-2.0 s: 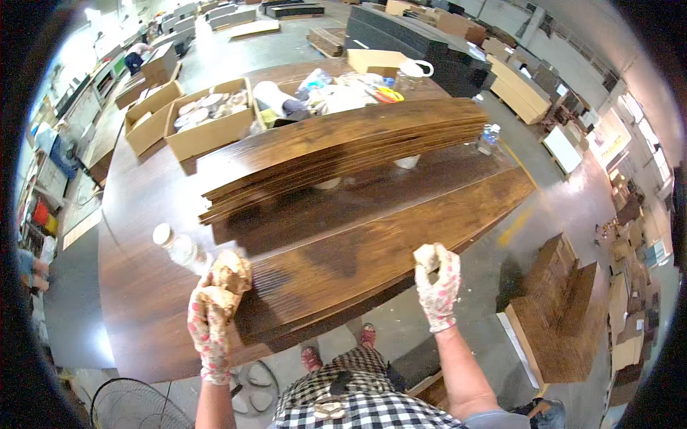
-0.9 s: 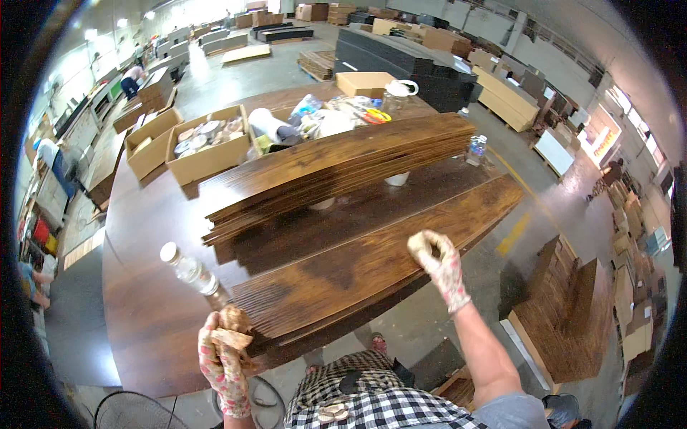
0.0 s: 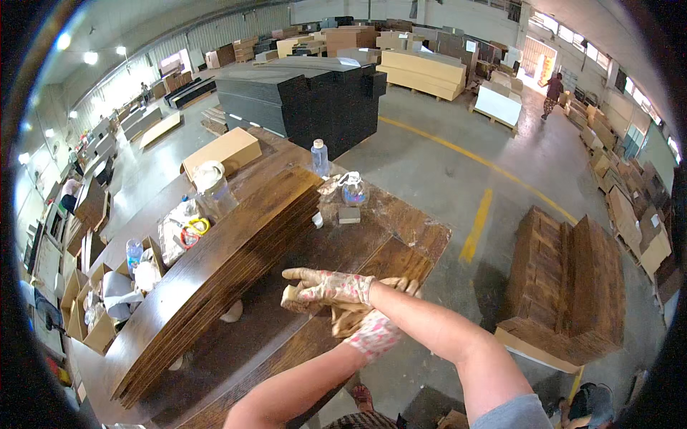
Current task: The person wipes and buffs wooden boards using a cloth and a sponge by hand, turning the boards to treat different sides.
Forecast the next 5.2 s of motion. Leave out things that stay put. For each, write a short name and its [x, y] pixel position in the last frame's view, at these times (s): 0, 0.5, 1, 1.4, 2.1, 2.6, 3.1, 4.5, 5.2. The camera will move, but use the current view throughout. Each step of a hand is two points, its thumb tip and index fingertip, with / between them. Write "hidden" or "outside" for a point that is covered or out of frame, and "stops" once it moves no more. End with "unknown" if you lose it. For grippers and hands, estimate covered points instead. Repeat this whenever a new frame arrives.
stained tan cloth: [360, 311] [395, 253] [312, 368] outside outside outside outside outside outside
small sponge block: [292, 297] [298, 298] [315, 284] [349, 248] outside outside outside outside [185, 415]
left hand: [410, 315]/[410, 292] [434, 295]/[437, 272] [339, 403]/[343, 378] outside outside outside outside outside outside
right hand: [300, 298]/[284, 277] [303, 300]/[291, 272] [322, 283]/[314, 254] [351, 239]/[349, 221] outside outside outside outside [189, 420]/[186, 413]

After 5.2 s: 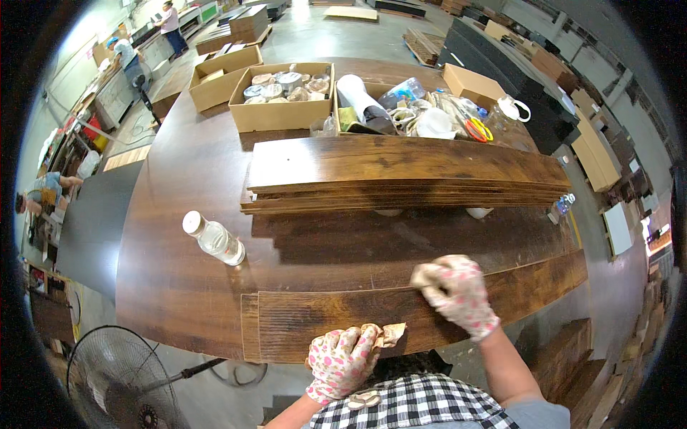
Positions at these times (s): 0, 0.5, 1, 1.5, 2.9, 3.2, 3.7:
stained tan cloth: [383, 336] [385, 332] [442, 320] [481, 309] [524, 296] [565, 260] [543, 257]
small sponge block: [421, 277] [483, 266] [491, 266] [515, 264] [585, 247] [587, 254] [586, 253]
left hand: [374, 351]/[373, 330] [373, 351]/[376, 329] [431, 337]/[434, 317] [474, 325]/[478, 307] [518, 304]/[525, 288] [563, 262]/[565, 250] [542, 263]/[541, 251]
right hand: [421, 285]/[424, 275] [483, 268]/[487, 265] [492, 274]/[493, 267] [516, 272]/[515, 265] [590, 251]/[591, 246] [590, 258]/[590, 255] [592, 256]/[593, 253]

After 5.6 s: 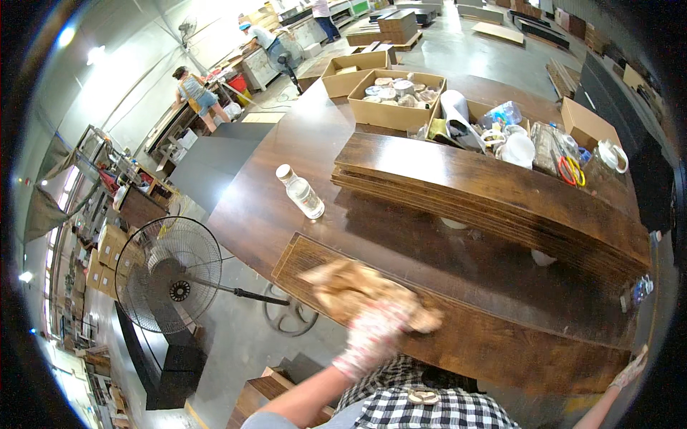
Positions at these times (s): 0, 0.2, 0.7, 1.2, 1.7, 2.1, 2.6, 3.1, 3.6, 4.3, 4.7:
stained tan cloth: [360, 290] [319, 266] [402, 292] [547, 324] [605, 327] [605, 333] [581, 326] [523, 322] [280, 236] [262, 238] [257, 259]
small sponge block: hidden hidden [640, 353] [631, 356] [630, 363] [630, 362] [631, 363] [631, 357] [639, 351] hidden hidden
long dark wooden board: [451, 338] [451, 338] [451, 338] [451, 338] [451, 338] [451, 338] [451, 338] [451, 338] [444, 347] [456, 357] [450, 355]
left hand: [390, 324]/[402, 302] [350, 303]/[358, 278] [427, 333]/[452, 315] [540, 361]/[564, 348] [596, 361]/[610, 348] [597, 360]/[609, 353] [567, 365]/[587, 349] [515, 347]/[536, 325] [277, 249]/[275, 237] [234, 225]/[246, 226] [253, 263]/[252, 253]

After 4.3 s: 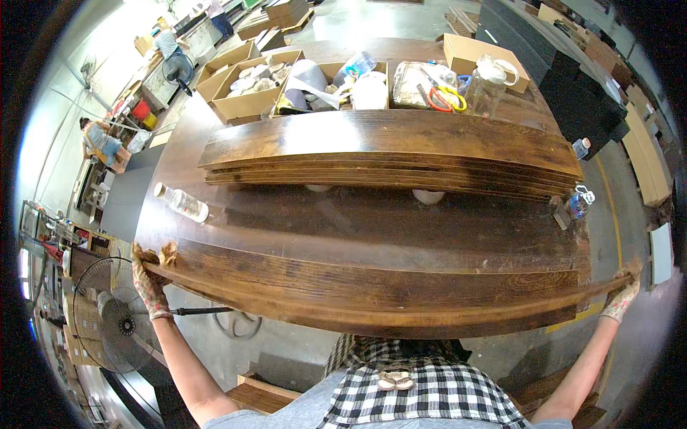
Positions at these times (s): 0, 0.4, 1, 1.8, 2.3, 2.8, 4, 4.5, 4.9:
stained tan cloth: [159, 255] [163, 276] [303, 275] [528, 259] [221, 245] [286, 349] [296, 180] [275, 183] [410, 270]
small sponge block: [631, 270] [608, 299] [601, 295] [584, 294] [599, 295] [604, 289] [593, 160] [586, 155] [492, 233]
long dark wooden board: [392, 315] [391, 315] [402, 312] [424, 307] [390, 301] [377, 298] [427, 142] [418, 139] [418, 139]
left hand: [133, 251]/[144, 249] [160, 280]/[159, 272] [337, 317]/[345, 289] [535, 290]/[543, 269] [229, 255]/[234, 251] [268, 323]/[277, 321] [273, 139]/[285, 144] [261, 147]/[273, 158] [407, 305]/[415, 279]
right hand: [634, 269]/[629, 261] [611, 302]/[607, 289] [607, 300]/[597, 290] [592, 306]/[586, 288] [606, 299]/[603, 284] [607, 294]/[605, 281] [599, 161]/[590, 152] [600, 161]/[591, 149] [508, 234]/[500, 220]

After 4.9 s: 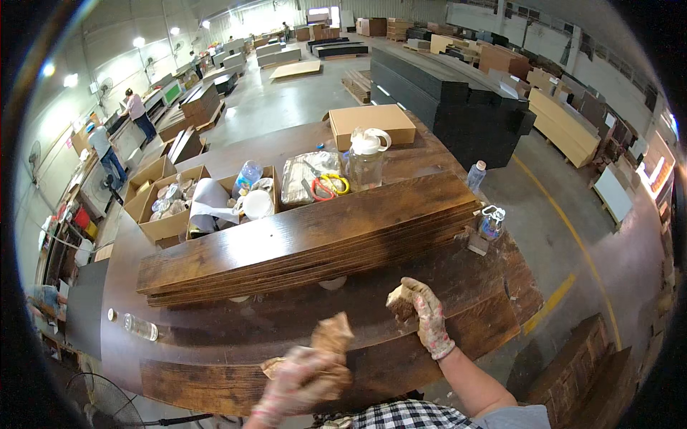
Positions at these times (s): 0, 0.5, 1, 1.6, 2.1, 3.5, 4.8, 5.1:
stained tan cloth: [325, 354] [234, 363] [365, 210] [456, 219] [409, 228] [417, 189] [256, 376] [221, 379]
small sponge block: [398, 297] [405, 292] [478, 307] [474, 313] [471, 312] [472, 311] [395, 315] [325, 328]
left hand: [333, 383]/[333, 360] [229, 353]/[230, 343] [398, 226]/[378, 195] [461, 215]/[472, 197] [420, 206]/[420, 192] [418, 167]/[410, 150] [277, 384]/[265, 363] [234, 380]/[221, 360]
right hand: [413, 292]/[404, 281] [424, 289]/[411, 278] [498, 308]/[482, 300] [491, 314]/[476, 306] [485, 313]/[472, 303] [486, 311]/[475, 300] [405, 316]/[397, 297] [330, 329]/[328, 312]

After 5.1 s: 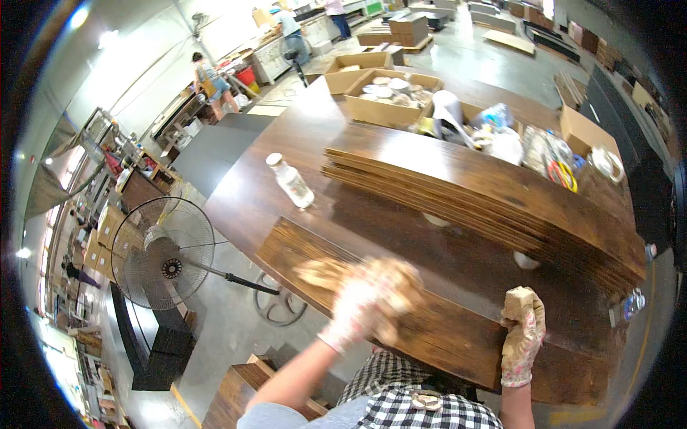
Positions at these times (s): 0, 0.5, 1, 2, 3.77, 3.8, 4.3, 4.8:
stained tan cloth: [370, 287] [282, 230] [345, 273] [396, 278] [270, 266] [275, 265] [335, 289] [322, 300]
small sponge block: [518, 302] [478, 277] [476, 278] [269, 236] [341, 238] [337, 236] [295, 215] [396, 270]
left hand: [382, 296]/[389, 271] [289, 239]/[285, 225] [360, 289]/[370, 267] [396, 310]/[411, 287] [274, 277]/[267, 262] [273, 278]/[269, 264] [329, 306]/[330, 284] [319, 310]/[319, 296]
right hand: [528, 307]/[527, 290] [486, 280]/[494, 262] [484, 279]/[491, 264] [278, 240]/[266, 229] [347, 245]/[346, 228] [345, 246]/[343, 229] [299, 225]/[298, 209] [398, 282]/[402, 264]

